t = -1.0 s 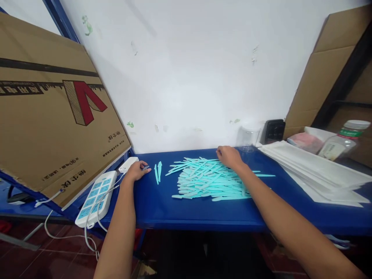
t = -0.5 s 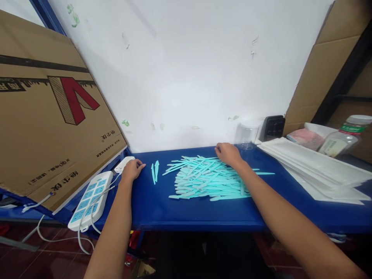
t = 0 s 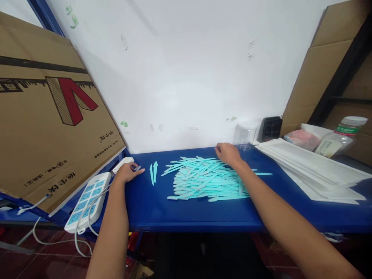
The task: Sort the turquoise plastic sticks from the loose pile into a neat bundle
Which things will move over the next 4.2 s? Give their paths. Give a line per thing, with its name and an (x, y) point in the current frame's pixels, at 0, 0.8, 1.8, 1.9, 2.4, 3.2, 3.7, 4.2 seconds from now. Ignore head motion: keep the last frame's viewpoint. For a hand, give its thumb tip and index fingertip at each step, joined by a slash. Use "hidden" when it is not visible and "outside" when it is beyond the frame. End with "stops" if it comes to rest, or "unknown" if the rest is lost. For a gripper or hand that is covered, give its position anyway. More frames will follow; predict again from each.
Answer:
left hand: (144, 169)/(137, 168) (140, 166)/(135, 168) (135, 169)/(131, 170) (135, 169)/(131, 170) (138, 169)/(130, 168) (132, 172)/(129, 168) (136, 165)/(131, 168) (138, 166)/(132, 168)

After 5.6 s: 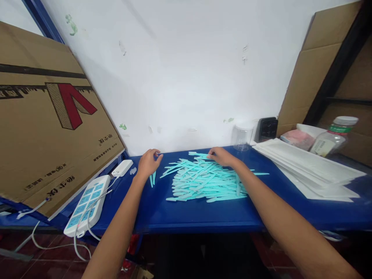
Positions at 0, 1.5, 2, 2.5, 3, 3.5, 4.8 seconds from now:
bunch of turquoise plastic sticks: (201, 156) (194, 158) (194, 157) (194, 157) (194, 159) (194, 160) (194, 163)
left hand: (162, 155)/(161, 154) (186, 153)/(186, 157) (185, 152)/(187, 155) (186, 153)/(186, 158) stops
right hand: (207, 156)/(209, 158) (198, 159)/(201, 161) (198, 157)/(201, 161) (199, 156)/(202, 160) (198, 160)/(202, 164) (197, 157)/(202, 165) (196, 162)/(202, 168)

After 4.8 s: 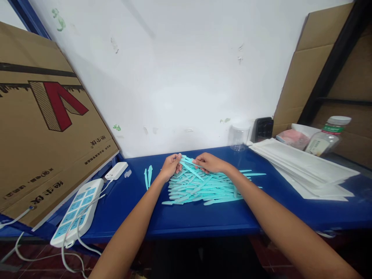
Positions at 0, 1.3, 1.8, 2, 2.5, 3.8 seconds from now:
left hand: (182, 154)/(182, 161) (181, 153)/(182, 159) (180, 153)/(179, 163) (179, 153)/(176, 165) stops
right hand: (192, 163)/(199, 170) (187, 169)/(196, 176) (187, 165)/(195, 173) (187, 164)/(196, 173) (187, 165)/(194, 176) (187, 165)/(199, 171)

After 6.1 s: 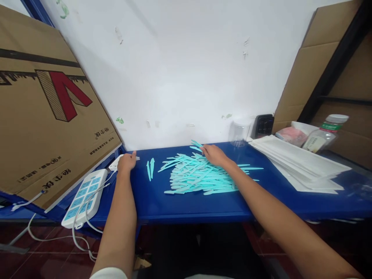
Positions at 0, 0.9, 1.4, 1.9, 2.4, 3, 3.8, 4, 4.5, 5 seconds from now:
bunch of turquoise plastic sticks: (200, 147) (200, 147) (189, 147) (187, 150) (189, 149) (187, 150) (150, 163) (153, 165) stops
left hand: (138, 151)/(137, 160) (133, 151)/(129, 157) (187, 153)/(188, 161) (185, 151)/(190, 155) (186, 153)/(190, 151) (185, 152)/(190, 152) (151, 160)/(147, 166) (152, 163)/(148, 166) (165, 159)/(159, 157) (173, 166)/(170, 161)
right hand: (201, 149)/(204, 153) (198, 148)/(200, 155) (190, 150)/(191, 159) (186, 154)/(190, 163) (186, 153)/(188, 164) (185, 156)/(188, 167) (190, 154)/(191, 162) (190, 154)/(191, 162) (190, 155)/(196, 162) (190, 156)/(195, 162)

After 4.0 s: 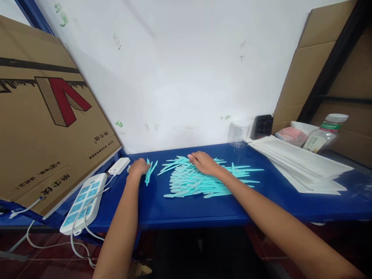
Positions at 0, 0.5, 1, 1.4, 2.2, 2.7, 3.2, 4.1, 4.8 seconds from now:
bunch of turquoise plastic sticks: hidden (171, 165) (172, 164) (175, 163) (181, 159) (185, 159) (186, 156) (185, 158) (184, 159)
left hand: (152, 166)/(147, 169) (165, 161)/(158, 160) (172, 168)/(169, 163) (173, 167)/(171, 166) (181, 161)/(177, 166) (185, 163)/(185, 163) (177, 153)/(180, 159) (172, 151)/(172, 163) (173, 151)/(172, 163)
right hand: (189, 156)/(191, 164) (189, 157)/(195, 165) (190, 158)/(194, 164) (190, 159)/(194, 164) (186, 159)/(182, 152) (187, 159)/(191, 163) (190, 153)/(195, 159) (189, 154)/(199, 161) (187, 157)/(192, 165)

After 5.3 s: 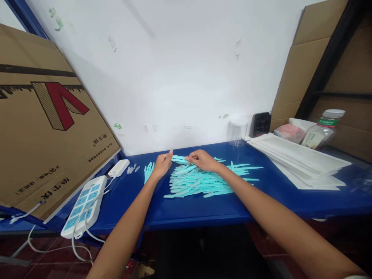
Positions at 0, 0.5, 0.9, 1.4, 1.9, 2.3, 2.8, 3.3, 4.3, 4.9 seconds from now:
bunch of turquoise plastic sticks: (182, 160) (188, 152) (187, 154) (186, 151) (189, 149) (192, 148) (191, 145) (183, 153) stops
single clear plastic cap: hidden hidden hidden (181, 158) (171, 156) (136, 161) hidden hidden hidden hidden
left hand: (172, 151)/(168, 162) (136, 157)/(135, 165) (135, 160)/(129, 166) (183, 159)/(181, 169) (172, 155)/(167, 164) (139, 158)/(136, 162) (176, 157)/(176, 158) (187, 159)/(186, 161) (180, 155)/(182, 162) (179, 154)/(183, 159)
right hand: (185, 159)/(192, 166) (191, 152)/(199, 159) (191, 152)/(197, 160) (190, 152)/(196, 158) (193, 148)/(196, 155) (196, 147)/(199, 154) (195, 145)/(197, 153) (187, 152)/(191, 161) (185, 156)/(188, 162) (186, 156)/(189, 162)

